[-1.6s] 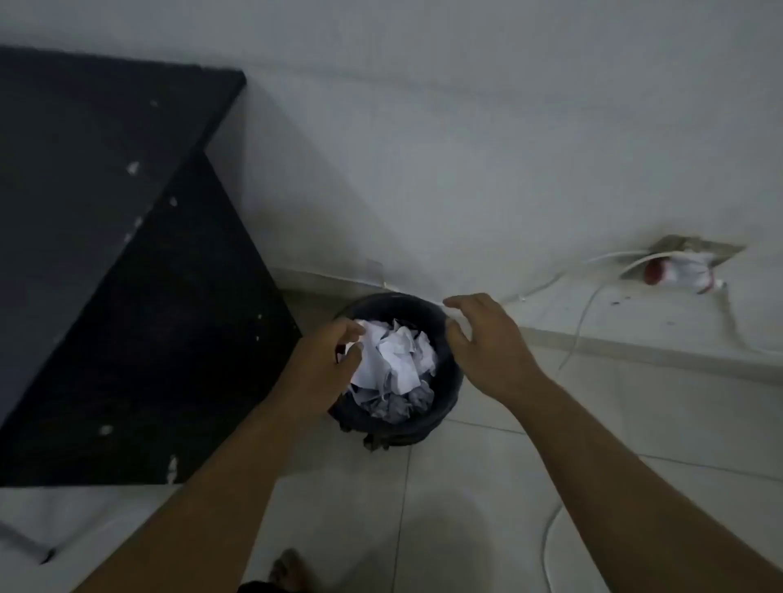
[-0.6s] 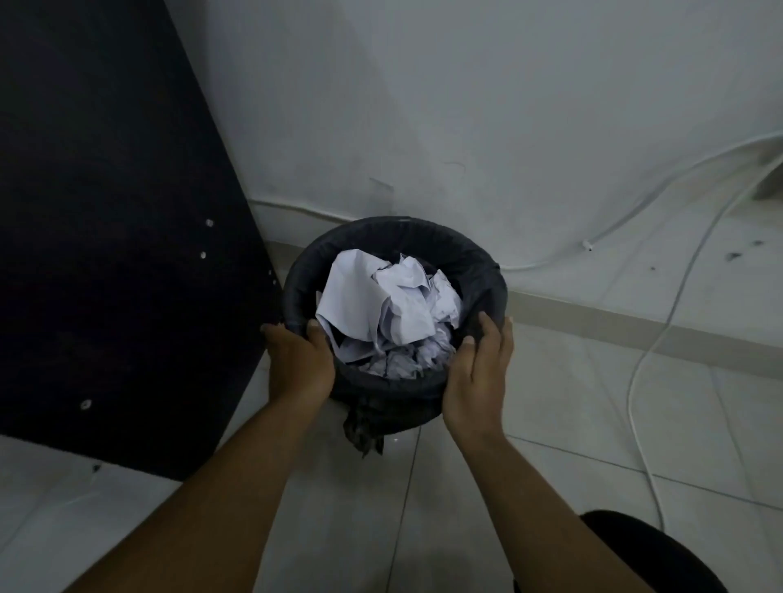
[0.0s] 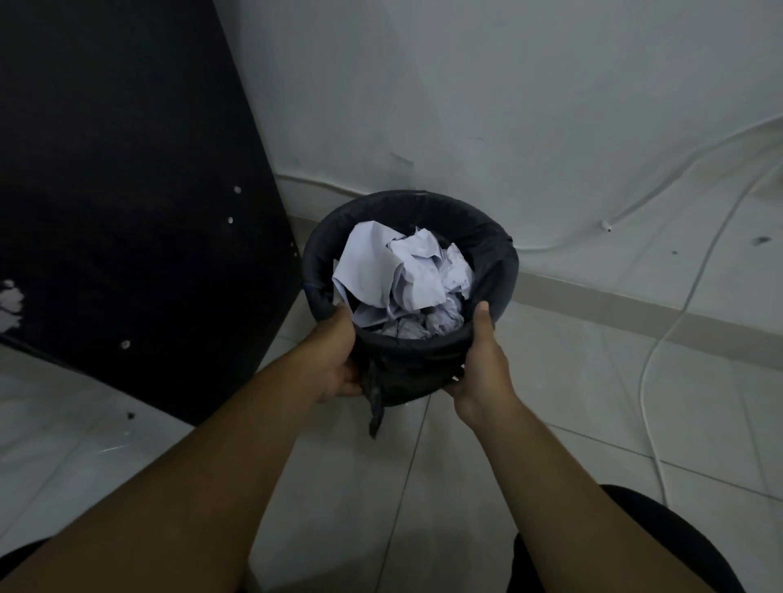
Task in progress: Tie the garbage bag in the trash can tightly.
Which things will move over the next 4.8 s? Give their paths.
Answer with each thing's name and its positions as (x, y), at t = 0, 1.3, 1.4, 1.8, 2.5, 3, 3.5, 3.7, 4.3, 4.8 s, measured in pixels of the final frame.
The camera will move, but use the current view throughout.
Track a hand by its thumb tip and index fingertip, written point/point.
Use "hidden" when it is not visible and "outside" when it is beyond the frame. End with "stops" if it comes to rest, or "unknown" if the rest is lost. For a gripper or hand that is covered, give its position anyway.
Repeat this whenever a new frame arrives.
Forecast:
black garbage bag: (410, 303) (418, 283) (418, 283) (406, 294) (405, 295) (408, 285) (386, 299) (388, 299) (392, 301) (395, 311)
left hand: (370, 296)/(387, 326) (378, 241)/(372, 261) (388, 239)/(390, 244) (422, 241)/(434, 250) (367, 253)/(367, 248) (395, 290)/(375, 251) (454, 307)/(454, 291) (437, 296)/(424, 312) (440, 293)/(420, 293) (423, 282)/(436, 272)
right hand: (479, 300)/(461, 321) (502, 249)/(515, 247) (492, 247)/(502, 239) (443, 258)/(438, 235) (486, 306)/(497, 286) (518, 278)/(508, 271) (463, 304)/(477, 318) (475, 315)/(488, 305) (478, 268)/(457, 257) (451, 269)/(444, 263)

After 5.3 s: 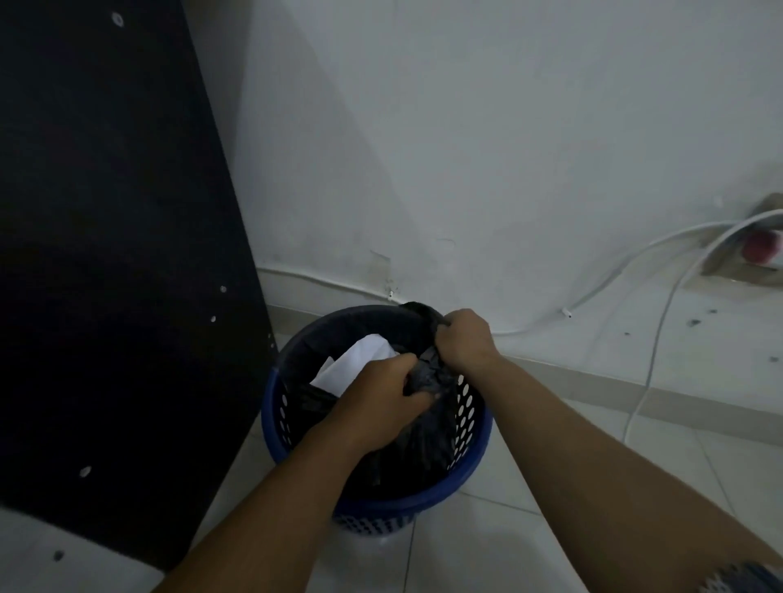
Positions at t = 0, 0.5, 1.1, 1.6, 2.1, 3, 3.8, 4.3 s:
black garbage bag: (389, 410) (385, 410) (387, 405) (376, 411) (372, 435) (345, 429) stops
left hand: (431, 385)/(418, 391) (401, 362)/(373, 275) (404, 355)/(387, 373) (355, 355)/(349, 358) (355, 342)/(349, 320) (335, 331)/(329, 317) (271, 406)/(256, 326) (292, 340)/(292, 364)
right hand: (444, 330)/(442, 344) (401, 328)/(399, 351) (378, 290)/(395, 319) (379, 315)/(360, 320) (386, 334)/(376, 342) (349, 363)/(327, 323) (346, 363)/(332, 352) (357, 353)/(347, 353)

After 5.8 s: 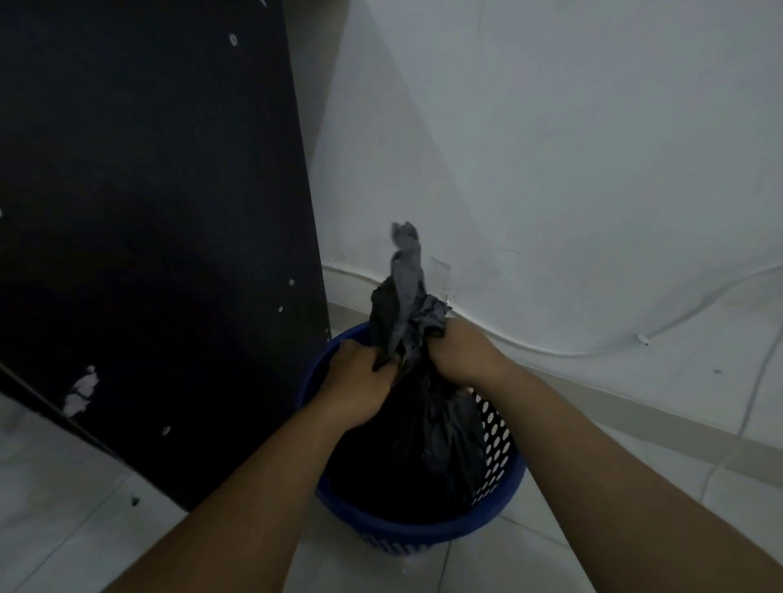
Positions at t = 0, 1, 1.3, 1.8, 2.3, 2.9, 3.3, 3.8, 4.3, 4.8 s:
black garbage bag: (410, 425) (421, 407) (428, 413) (422, 413) (406, 418) (419, 434) (407, 422) (410, 415) (412, 441) (400, 458)
left hand: (396, 353)/(385, 384) (393, 288)/(436, 307) (462, 349)/(393, 321) (437, 326)/(442, 314) (438, 313)/(436, 301) (456, 299)/(453, 298) (458, 278)/(457, 262) (435, 302)/(446, 308) (439, 392)/(447, 372) (444, 390)/(446, 355)
right hand: (430, 336)/(427, 349) (412, 262)/(418, 244) (414, 258)/(417, 255) (441, 370)/(447, 326) (432, 352)/(419, 328) (394, 381)/(437, 328) (391, 356)/(408, 326) (450, 305)/(447, 301) (442, 305)/(429, 311) (428, 308)/(424, 302)

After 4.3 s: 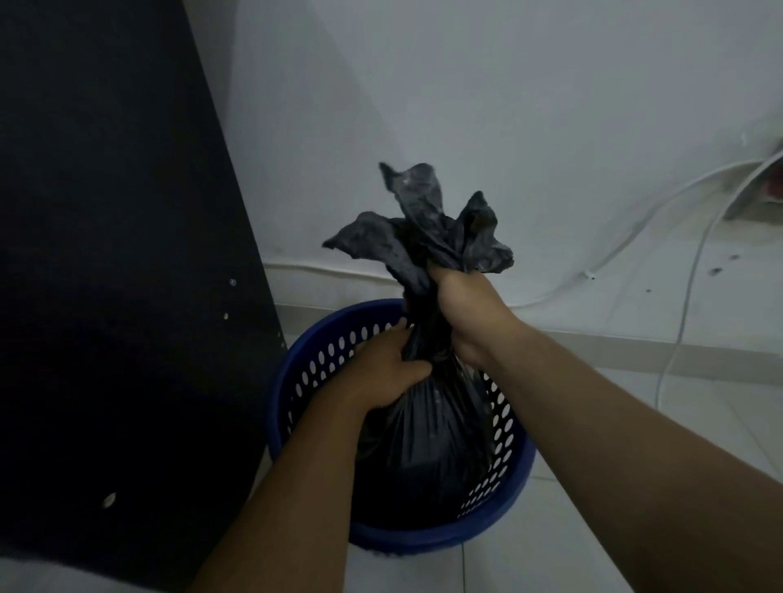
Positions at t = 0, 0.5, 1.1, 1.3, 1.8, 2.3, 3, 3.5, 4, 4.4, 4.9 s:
black garbage bag: (422, 422) (418, 443) (409, 443) (409, 439) (402, 435) (387, 435) (380, 437) (392, 432) (372, 417) (397, 442) (389, 423)
left hand: (437, 363)/(435, 342) (449, 357)/(441, 320) (426, 350)/(414, 370) (426, 333)/(428, 350) (405, 299)/(416, 338) (402, 291)/(377, 321) (359, 322)/(391, 410) unknown
right hand: (424, 269)/(410, 278) (410, 275)/(404, 269) (413, 251)/(404, 251) (401, 243)/(390, 241) (394, 405)/(411, 327) (375, 413)/(391, 350) (364, 335)/(358, 340) (362, 346)/(364, 350) (418, 327)/(413, 329) (421, 374)/(436, 384) (425, 377)/(429, 383)

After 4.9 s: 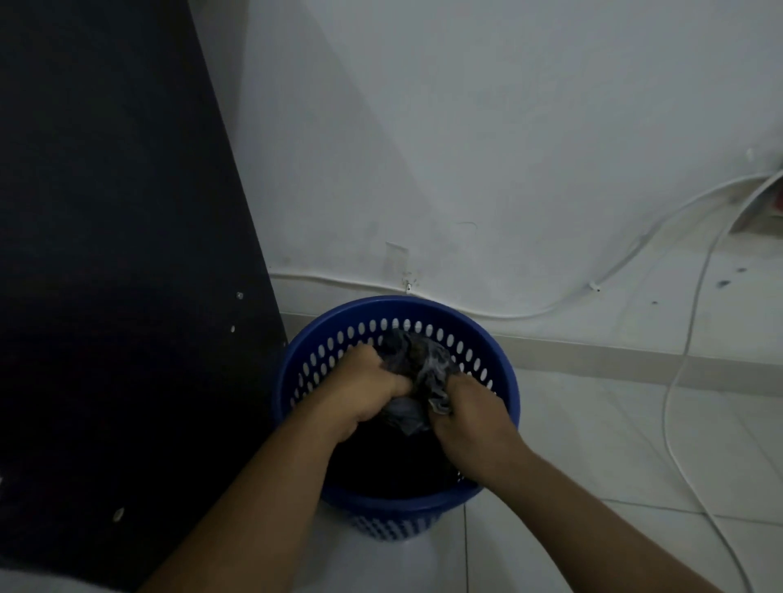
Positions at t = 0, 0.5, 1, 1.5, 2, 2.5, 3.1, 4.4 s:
black garbage bag: (394, 438) (402, 412) (411, 412) (416, 451) (426, 442) (420, 443) (408, 442) (413, 456)
left hand: (419, 386)/(411, 387) (402, 350)/(397, 362) (426, 362)/(419, 370) (419, 376)/(426, 380) (422, 378)/(433, 380) (418, 377)/(420, 383) (409, 358)/(411, 334) (404, 365)/(422, 370)
right hand: (429, 392)/(433, 398) (441, 357)/(439, 371) (429, 335)/(414, 352) (427, 352)/(417, 376) (428, 344)/(437, 352) (419, 358)/(422, 366) (408, 369)/(395, 361) (402, 375)/(415, 380)

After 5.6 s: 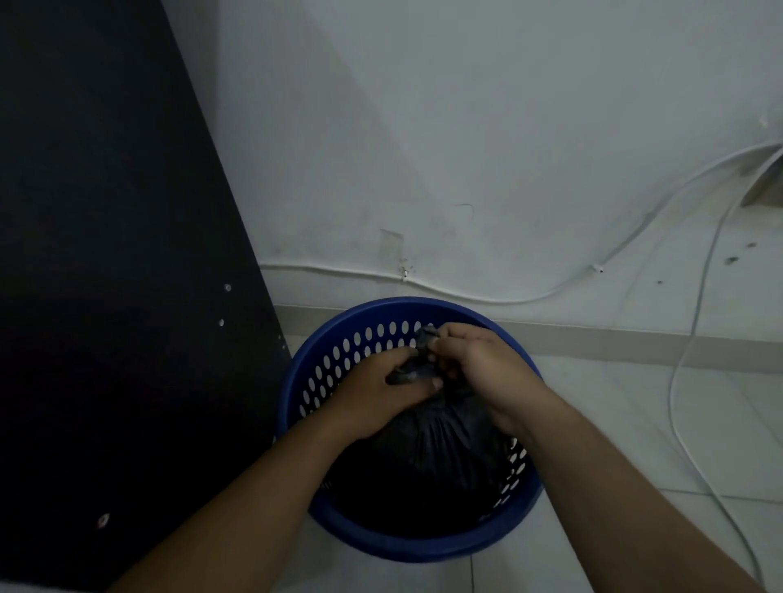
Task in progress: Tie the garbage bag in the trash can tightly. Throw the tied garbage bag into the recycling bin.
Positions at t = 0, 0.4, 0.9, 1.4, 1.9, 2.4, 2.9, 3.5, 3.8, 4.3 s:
black garbage bag: (418, 452) (420, 455) (426, 435) (423, 441) (419, 441) (412, 409) (438, 273) hidden hidden hidden
left hand: (439, 375)/(445, 364) (430, 383)/(424, 384) (447, 367)/(447, 355) (448, 373)/(449, 370) (444, 366)/(443, 365) (395, 294)/(422, 299) (371, 138)/(410, 165) unknown
right hand: (427, 343)/(435, 357) (423, 360)/(439, 389) (435, 324)/(441, 346) (440, 321)/(446, 337) (423, 306)/(430, 320) (421, 379)/(426, 324) (479, 237)/(508, 213) unknown

